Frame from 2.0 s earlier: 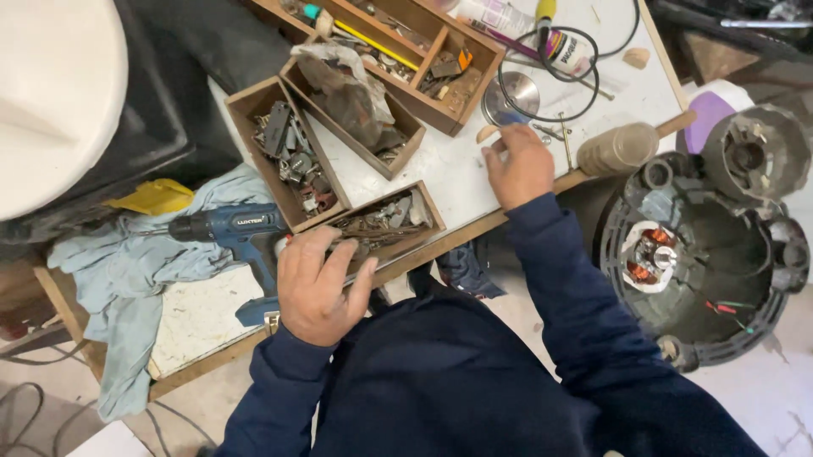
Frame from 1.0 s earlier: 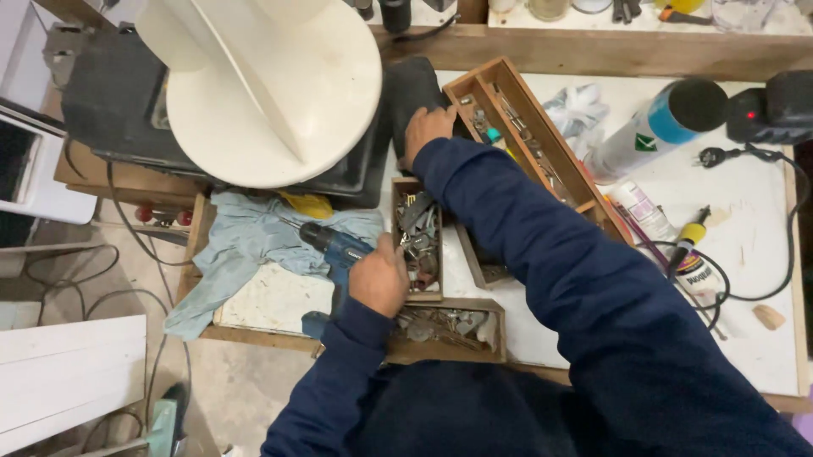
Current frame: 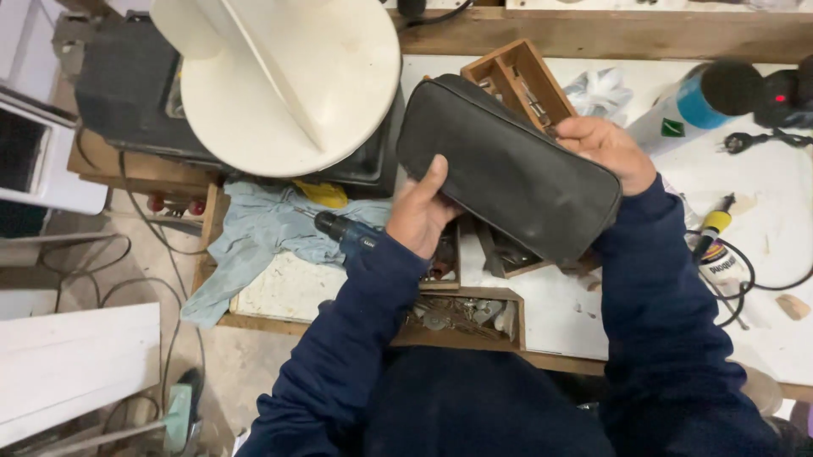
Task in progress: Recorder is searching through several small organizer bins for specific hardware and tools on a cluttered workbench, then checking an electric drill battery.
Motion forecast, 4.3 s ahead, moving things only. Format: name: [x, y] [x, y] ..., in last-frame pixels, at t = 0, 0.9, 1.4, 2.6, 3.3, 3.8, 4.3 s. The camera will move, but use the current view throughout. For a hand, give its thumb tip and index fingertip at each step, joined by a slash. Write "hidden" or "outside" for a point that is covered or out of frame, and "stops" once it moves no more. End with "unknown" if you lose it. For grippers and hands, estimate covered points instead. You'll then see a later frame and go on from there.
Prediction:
black zippered pouch: [508, 168] [255, 280] [256, 254] [258, 247] [245, 254] stops
blue cordless drill: [353, 237] [353, 237] [346, 251] [305, 233] stops
red flathead screwdriver: [380, 285] [380, 285] [380, 285] [380, 285] [377, 285] [379, 318] [425, 391]
left hand: [437, 161]/[449, 145] [207, 272]/[225, 261] [214, 249]/[199, 230] [223, 282]/[182, 254] [369, 316]/[360, 304] [352, 365]/[354, 329] [390, 431]/[405, 404]
right hand: [579, 154]/[555, 129] [273, 353]/[284, 315] [286, 306]/[321, 291] [240, 302]/[269, 279] [393, 351]/[410, 328] [392, 303]/[396, 280] [484, 432]/[485, 408]

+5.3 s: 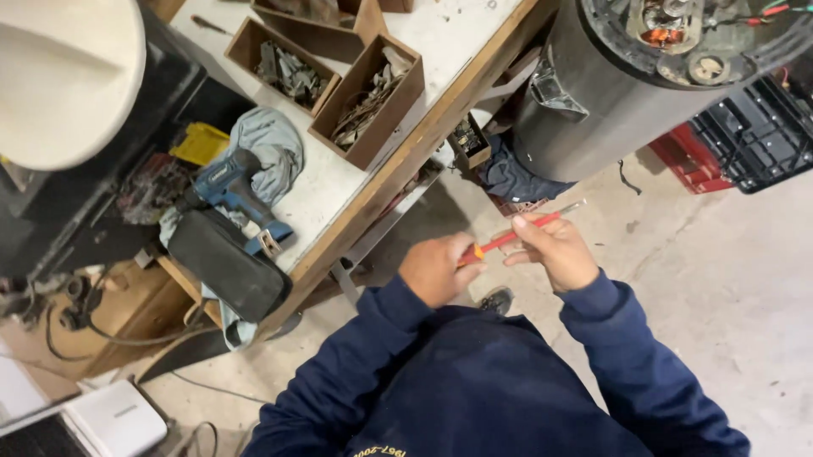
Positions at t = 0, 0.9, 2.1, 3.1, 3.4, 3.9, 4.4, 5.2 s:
red flathead screwdriver: [489, 246] [493, 128] outside [734, 68] [804, 113] [803, 99] [744, 54] hidden
red and yellow screwdriver: hidden hidden outside [790, 64] outside outside outside outside
black toolbox with metal lid: [756, 133] [756, 133] [756, 133] [756, 133] [756, 133] [756, 133] [747, 57] [787, 21]
left hand: [484, 272]/[473, 254] [487, 140]/[472, 133] outside [784, 68]/[782, 76] outside outside [702, 63]/[679, 80] outside
right hand: [522, 221]/[514, 239] [555, 160]/[549, 171] outside [770, 114]/[801, 83] outside outside outside outside

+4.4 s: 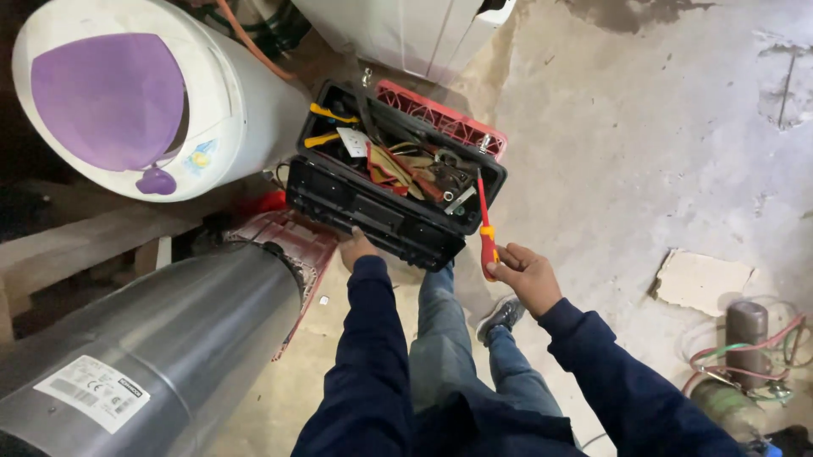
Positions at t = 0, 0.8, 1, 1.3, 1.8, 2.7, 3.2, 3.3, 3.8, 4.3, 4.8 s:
red and yellow screwdriver: [486, 232] [490, 195] [489, 192] [485, 182] [479, 181] [490, 182] [495, 183] [495, 185] [497, 177] [486, 186] [447, 188]
black toolbox with metal lid: [394, 175] [389, 153] [389, 153] [391, 147] [387, 164] [377, 189] [366, 203] [364, 203] [370, 190] [367, 178] [384, 189]
long dark metal tool: [366, 114] [392, 145] [397, 144] [415, 149] [415, 149] hidden hidden hidden hidden hidden hidden
left hand: [354, 224]/[353, 237] [431, 183]/[432, 182] [446, 169]/[449, 152] [397, 190]/[383, 181] [360, 225]/[370, 224] [442, 223]/[452, 174] [447, 222]/[447, 198] [440, 222]/[450, 199] [432, 214]/[439, 208] [449, 229]/[440, 194] [365, 127]/[334, 104]
right hand: [494, 268]/[500, 252] [495, 224]/[497, 219] [496, 221]/[508, 207] [493, 209]/[496, 199] [489, 207]/[494, 195] [500, 213]/[502, 202] [503, 210]/[504, 207] [503, 210]/[505, 200] [503, 207]/[513, 210] [493, 210]/[497, 203] [455, 214]/[458, 211]

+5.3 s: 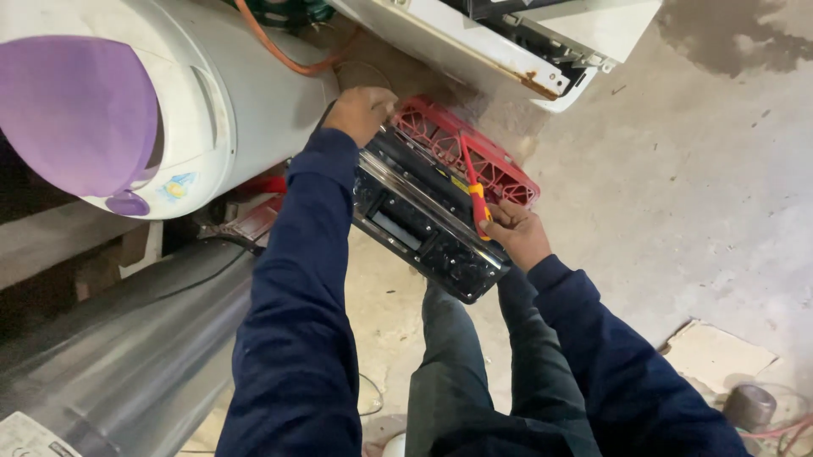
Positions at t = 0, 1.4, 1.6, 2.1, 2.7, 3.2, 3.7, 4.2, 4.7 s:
red and yellow screwdriver: [476, 192] [470, 191] [503, 242] outside outside outside [613, 450] outside hidden
black toolbox with metal lid: [406, 203] [468, 315] stops
left hand: [386, 105]/[392, 100] [450, 164]/[443, 160] [515, 257]/[510, 239] outside outside outside [613, 456]/[606, 444] outside outside
right hand: [482, 224]/[485, 218] [472, 229]/[479, 225] [488, 281]/[497, 255] outside outside outside outside outside outside

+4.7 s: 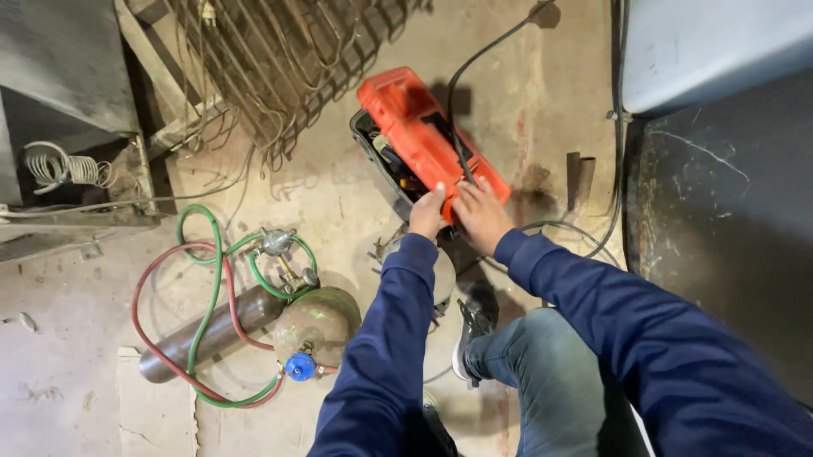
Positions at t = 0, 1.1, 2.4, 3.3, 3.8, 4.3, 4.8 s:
orange-lidded toolbox: [426, 146] [277, 177] hidden hidden hidden hidden hidden
left hand: [437, 185]/[447, 198] [435, 352]/[427, 361] [585, 251]/[582, 232] outside outside outside outside
right hand: [460, 227]/[455, 196] [391, 258]/[384, 249] outside outside outside outside outside

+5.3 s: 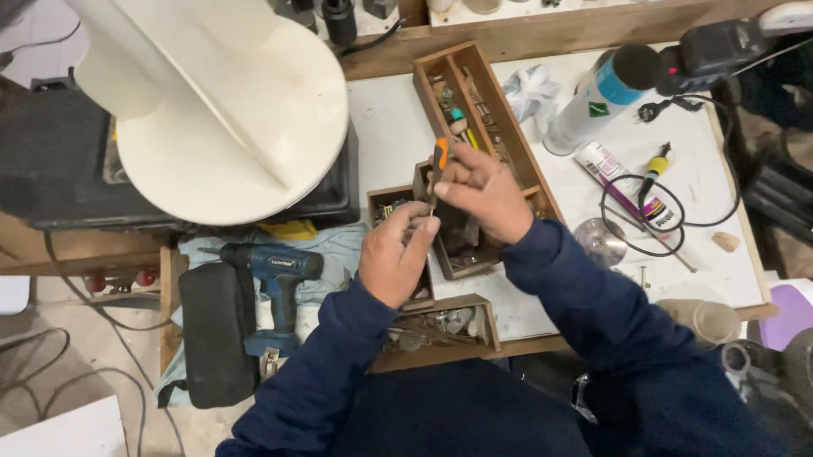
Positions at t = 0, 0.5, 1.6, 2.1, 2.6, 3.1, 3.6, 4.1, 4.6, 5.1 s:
small orange and black screwdriver: [437, 168] [477, 148] [492, 204] [737, 122] [673, 154] stops
small wooden bin of metal parts: [391, 216] [391, 216] [391, 216] [391, 216] [391, 216] [391, 216] [393, 212] [393, 174] [358, 78] [364, 80]
small wooden bin with plastic bag: [460, 235] [460, 235] [460, 235] [460, 235] [460, 235] [460, 235] [451, 211] [441, 187] [411, 78] [415, 74]
long divided wooden organizer: [483, 127] [483, 127] [483, 127] [483, 127] [483, 127] [483, 127] [482, 142] [506, 165] [511, 157] [486, 141]
left hand: [431, 223]/[425, 212] [464, 185]/[459, 187] [482, 197]/[478, 191] [445, 222]/[436, 208] [430, 230]/[423, 218] [408, 246]/[365, 218] [446, 229]/[406, 219] [422, 187]/[413, 188] [388, 74]/[383, 75] [396, 90]/[389, 77]
right hand: [442, 192]/[441, 167] [485, 162]/[493, 114] [510, 206]/[504, 178] [751, 130]/[773, 139] [686, 154]/[716, 147] [560, 140]/[571, 132] [499, 181]/[534, 166] [527, 202]/[561, 192] [526, 186]/[556, 171] [500, 168]/[523, 153]

